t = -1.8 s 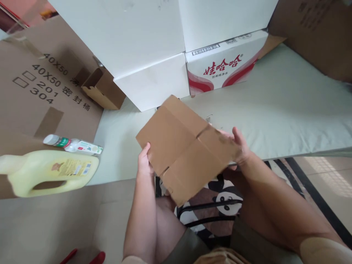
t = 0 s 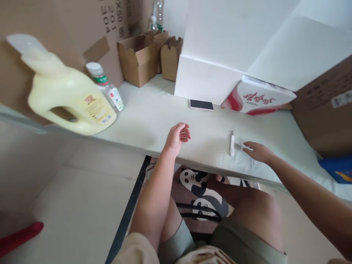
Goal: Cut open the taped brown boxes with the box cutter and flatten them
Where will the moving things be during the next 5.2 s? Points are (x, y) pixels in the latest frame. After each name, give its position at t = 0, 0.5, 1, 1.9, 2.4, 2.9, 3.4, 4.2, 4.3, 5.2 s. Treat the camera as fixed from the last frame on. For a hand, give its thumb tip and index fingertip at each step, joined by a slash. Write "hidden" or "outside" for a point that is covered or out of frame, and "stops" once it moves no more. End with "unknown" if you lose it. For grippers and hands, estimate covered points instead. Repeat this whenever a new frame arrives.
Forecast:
taped brown cardboard box: (137, 61) (137, 61) (147, 64) (226, 136) (194, 141) (182, 136) (174, 119) (178, 121) stops
left hand: (185, 124)/(187, 129) (163, 120)/(155, 132) (155, 116)/(147, 127) (198, 122)/(204, 111) (208, 119)/(200, 112) (196, 114)/(194, 114) (190, 117)/(188, 120) stops
right hand: (243, 148)/(241, 145) (175, 110)/(172, 105) (135, 69)/(140, 59) unknown

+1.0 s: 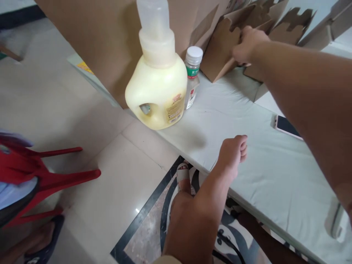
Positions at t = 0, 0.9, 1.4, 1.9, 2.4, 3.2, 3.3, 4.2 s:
taped brown cardboard box: (230, 45) (327, 193) (254, 166) (237, 151) (239, 129) (243, 133) stops
left hand: (249, 136)/(232, 148) outside outside/(343, 160) (336, 162)/(321, 155) (302, 155)/(285, 151) (306, 158)/(283, 154) (307, 158)/(282, 155) (298, 155)/(279, 151)

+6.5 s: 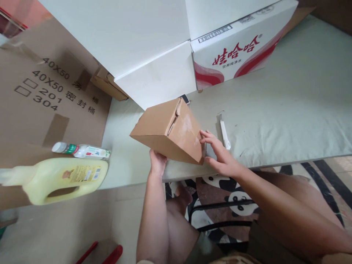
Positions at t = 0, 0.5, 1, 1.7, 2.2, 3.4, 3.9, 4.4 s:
taped brown cardboard box: (169, 131) (174, 131) (177, 130) (181, 132) (169, 136) (181, 135) (158, 143) (177, 140)
left hand: (154, 143)/(163, 142) (156, 143)/(167, 142) (161, 143)/(169, 140) (179, 158)/(180, 142) (150, 161)/(152, 147) (187, 163)/(188, 150) (124, 163)/(139, 154) (151, 149)/(155, 145)
right hand: (204, 159)/(198, 143) (205, 158)/(197, 141) (205, 155)/(198, 139) (203, 155)/(196, 143) (196, 154)/(192, 138) (201, 166)/(189, 159) (190, 161)/(184, 142) (194, 165)/(184, 153)

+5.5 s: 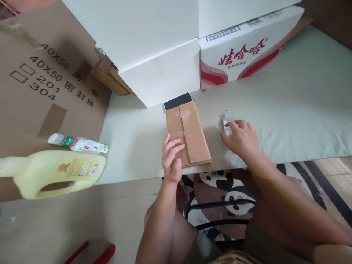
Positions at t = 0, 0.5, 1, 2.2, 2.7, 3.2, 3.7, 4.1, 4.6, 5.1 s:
taped brown cardboard box: (188, 134) (206, 138) (202, 131) (204, 135) (204, 135) (203, 134) (204, 134) (203, 134) stops
white box cutter: (225, 127) (254, 112) (211, 135) (233, 162) (233, 161) (234, 161) (236, 160) (236, 159) (236, 159) (234, 168)
left hand: (180, 159)/(186, 147) (201, 166)/(205, 152) (212, 168)/(214, 152) (209, 167)/(210, 153) (213, 169)/(210, 154) stops
right hand: (225, 133)/(225, 127) (242, 117)/(239, 110) (204, 143)/(200, 130) (215, 158)/(221, 166) (215, 156)/(221, 165) (216, 155)/(222, 165) (216, 154)/(222, 164) (217, 154)/(221, 163) (216, 155)/(221, 163) (219, 159)/(226, 170)

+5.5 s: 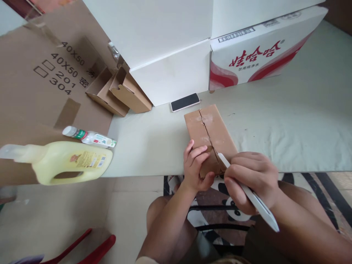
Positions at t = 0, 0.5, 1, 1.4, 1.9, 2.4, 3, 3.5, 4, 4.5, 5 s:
taped brown cardboard box: (210, 138) (211, 140) (205, 138) (201, 131) (206, 130) (205, 132) (204, 135) (204, 137) (202, 134) (196, 135) (209, 133)
white box cutter: (247, 190) (265, 218) (262, 184) (234, 130) (233, 127) (233, 127) (233, 127) (233, 127) (233, 127) (233, 127) hidden
left hand: (215, 174)/(212, 155) (213, 175)/(210, 155) (203, 171)/(201, 152) (176, 148)/(179, 142) (179, 143)/(183, 143) (181, 146)/(180, 148) (183, 150)/(184, 148) (183, 150)/(183, 148) (179, 147)/(180, 145) (189, 156)/(186, 162) (185, 148)/(181, 146)
right hand: (227, 174)/(234, 190) (235, 193)/(249, 214) (287, 180)/(271, 195) (233, 139)/(229, 127) (227, 146)/(221, 144) (226, 149)/(223, 149) (229, 150)/(225, 150) (228, 150)/(225, 151) (226, 149)/(224, 149) (227, 139)/(230, 136) (235, 129)/(234, 132)

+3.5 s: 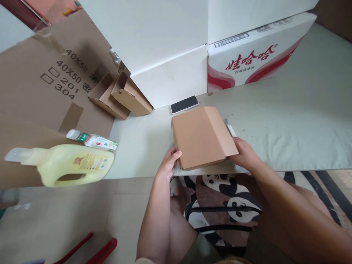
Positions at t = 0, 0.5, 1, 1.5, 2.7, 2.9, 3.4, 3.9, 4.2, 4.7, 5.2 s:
taped brown cardboard box: (203, 138) (201, 135) (195, 136) (207, 134) (186, 132) (171, 127) (175, 126) (181, 125) (180, 125) (181, 122) (186, 124)
white box cutter: (230, 128) (230, 128) (230, 128) hidden (235, 129) (237, 132) (224, 131) (220, 136) (212, 143) (206, 152) (218, 137)
left hand: (183, 151)/(183, 149) (179, 148)/(179, 147) (189, 156)/(186, 162) (185, 149)/(181, 147) (156, 145)/(165, 140) (147, 143)/(159, 135) (152, 142)/(164, 134) (157, 140)/(168, 133) (159, 142)/(169, 134) (164, 141)/(171, 135) (162, 141)/(171, 135)
right hand: (227, 151)/(224, 152) (225, 149)/(223, 150) (225, 140)/(228, 136) (232, 130)/(232, 133) (233, 136)/(233, 134) (233, 140)/(235, 130) (221, 139)/(216, 137) (213, 137)/(213, 137) (205, 145)/(205, 144) (200, 152)/(199, 151) (211, 138)/(211, 138)

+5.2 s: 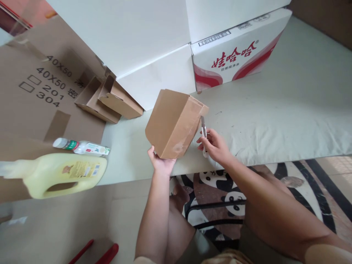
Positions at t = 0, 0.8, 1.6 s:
taped brown cardboard box: (175, 125) (162, 121) (182, 130)
white box cutter: (205, 136) (184, 169) hidden
left hand: (151, 144)/(161, 137) (148, 145)/(156, 136) (148, 145)/(158, 144)
right hand: (199, 138)/(200, 137) (186, 173)/(183, 173) (219, 131)/(208, 124)

